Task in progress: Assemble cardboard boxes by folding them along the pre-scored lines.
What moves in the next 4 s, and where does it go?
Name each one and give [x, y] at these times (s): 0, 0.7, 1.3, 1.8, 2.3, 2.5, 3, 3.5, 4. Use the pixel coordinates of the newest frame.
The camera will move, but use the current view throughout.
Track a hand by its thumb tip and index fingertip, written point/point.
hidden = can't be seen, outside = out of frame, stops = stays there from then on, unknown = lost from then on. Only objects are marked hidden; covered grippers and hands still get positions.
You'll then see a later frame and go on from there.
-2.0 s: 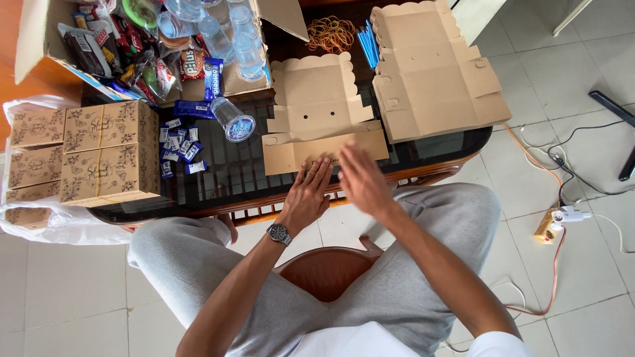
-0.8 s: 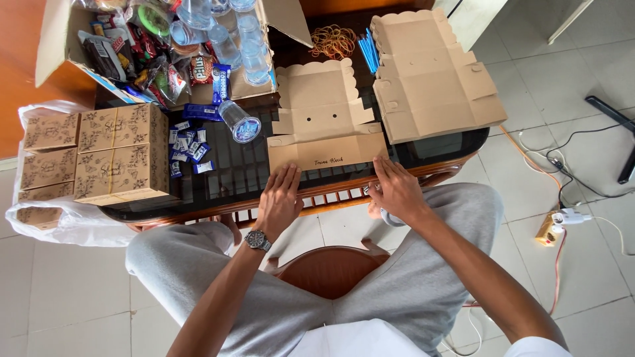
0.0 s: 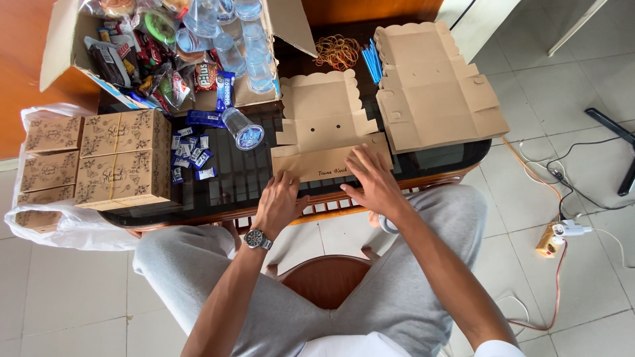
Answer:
brown cardboard box blank with scalloped edges: [326, 128] [323, 129] [322, 127] [321, 129] [320, 141] [321, 143] [324, 142] [324, 146] [324, 150]
left hand: [306, 200]/[296, 181] [331, 204]/[333, 179] [303, 199]/[298, 179] [304, 193]/[291, 178] [304, 208]/[297, 175] [303, 204]/[296, 177] [296, 199]/[300, 172] [307, 200]/[309, 179] [307, 201]/[304, 183]
right hand: [340, 186]/[346, 162] [341, 202]/[333, 164] [342, 198]/[333, 163] [332, 198]/[333, 159] [344, 192]/[333, 172] [345, 190]/[331, 172] [345, 190]/[339, 174] [344, 196]/[328, 174] [364, 189]/[347, 174]

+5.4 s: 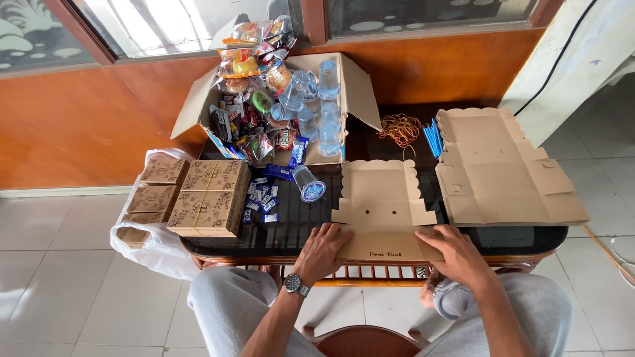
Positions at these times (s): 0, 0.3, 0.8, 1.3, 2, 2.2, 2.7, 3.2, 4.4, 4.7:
left hand: [343, 261]/[350, 235] [351, 261]/[358, 233] [363, 259]/[359, 229] [352, 255]/[350, 234] [340, 227]/[340, 225] [333, 220]/[326, 217] [334, 220]/[325, 222] [336, 223]/[324, 207] [374, 247]/[383, 234] [373, 248]/[384, 234]
right hand: [432, 260]/[418, 237] [423, 256]/[411, 236] [402, 257]/[399, 235] [406, 256]/[402, 231] [429, 227]/[434, 214] [427, 225]/[436, 214] [431, 220]/[437, 229] [429, 220]/[446, 211] [390, 230]/[395, 225] [389, 230]/[395, 226]

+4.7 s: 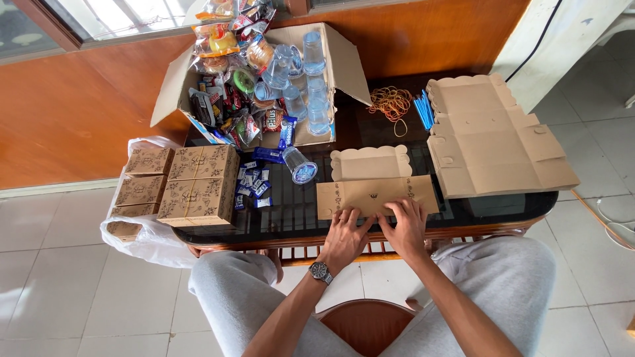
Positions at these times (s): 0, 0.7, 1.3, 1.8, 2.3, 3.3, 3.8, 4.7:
left hand: [363, 232]/[374, 217] [364, 234]/[373, 219] [353, 228]/[358, 220] [345, 233]/[352, 222] stops
right hand: [379, 213]/[385, 208] [381, 211]/[384, 211] [382, 211]/[383, 211] [376, 221]/[372, 216] [362, 228]/[361, 221] [397, 218]/[398, 219] [421, 213]/[422, 216] [365, 207]/[374, 192]

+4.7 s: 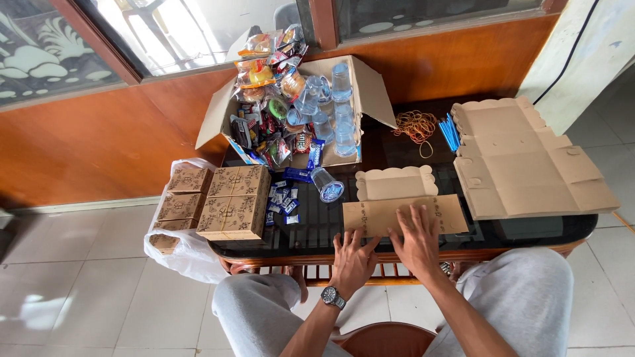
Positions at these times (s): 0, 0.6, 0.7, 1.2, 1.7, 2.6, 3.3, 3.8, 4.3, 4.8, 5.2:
brown cardboard box blank with scalloped edges: [401, 206] [401, 205] [399, 205] [394, 207] [394, 206] [396, 216] [395, 223] [398, 226] [402, 229] stops
left hand: [371, 254]/[379, 239] [368, 247]/[369, 235] [370, 248]/[368, 236] [388, 254]/[387, 232] [384, 253]/[385, 231] [383, 254]/[378, 230] [380, 259]/[374, 230] [381, 223]/[377, 220] [392, 216]/[394, 208] [394, 217]/[390, 213] [391, 221]/[389, 201]
right hand: [390, 228]/[399, 213] [390, 230]/[401, 212] [390, 233]/[399, 213] [390, 236]/[394, 216] [393, 236]/[395, 216] [385, 254]/[398, 220] [400, 255]/[401, 227] [409, 222]/[409, 227] [402, 219]/[398, 210] [394, 213]/[397, 206] [395, 216]/[396, 197]

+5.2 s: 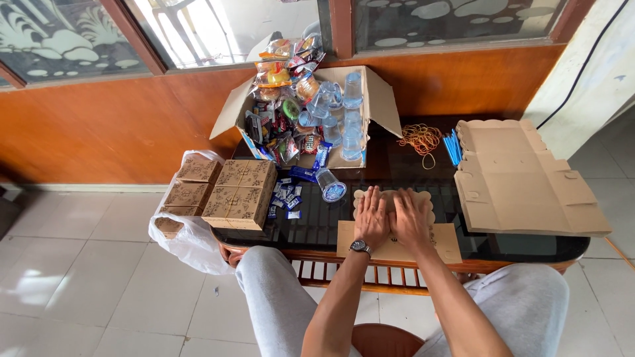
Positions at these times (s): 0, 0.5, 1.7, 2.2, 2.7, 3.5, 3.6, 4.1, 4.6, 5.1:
left hand: [386, 215]/[386, 196] [388, 214]/[385, 202] [389, 214]/[389, 198] [388, 214]/[388, 201] [388, 214]/[386, 199] [387, 212]/[383, 199] [391, 213]/[385, 204] [407, 207]/[413, 198] [384, 211]/[377, 197] [370, 213]/[363, 193]
right hand: [390, 212]/[393, 195] [389, 212]/[392, 190] [391, 210]/[391, 202] [393, 209]/[390, 202] [394, 206]/[394, 203] [415, 209]/[421, 198] stops

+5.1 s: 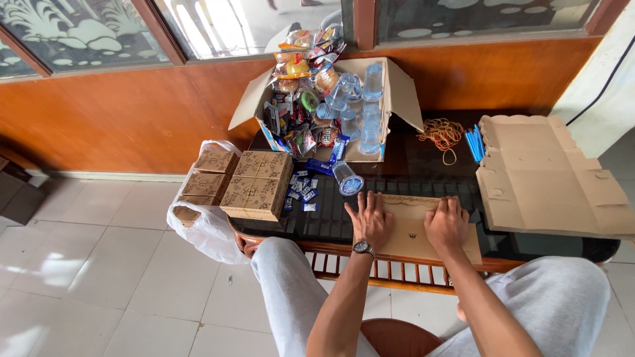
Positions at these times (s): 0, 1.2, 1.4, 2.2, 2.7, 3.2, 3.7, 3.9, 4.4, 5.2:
left hand: [387, 215]/[380, 195] [387, 215]/[380, 194] [386, 214]/[380, 194] [385, 213]/[377, 194] [385, 214]/[375, 193] [412, 233]/[405, 222] [412, 256]/[415, 258] [403, 273]/[410, 267] [409, 267]/[414, 250] [414, 265]/[414, 253]
right hand: [435, 212]/[442, 200] [428, 209]/[425, 204] [440, 207]/[440, 210] [422, 199]/[423, 193] [416, 206]/[424, 194] [418, 201]/[421, 197] [438, 183]/[430, 180] [438, 178]/[432, 173] [433, 196]/[427, 196] [427, 234]/[424, 230]

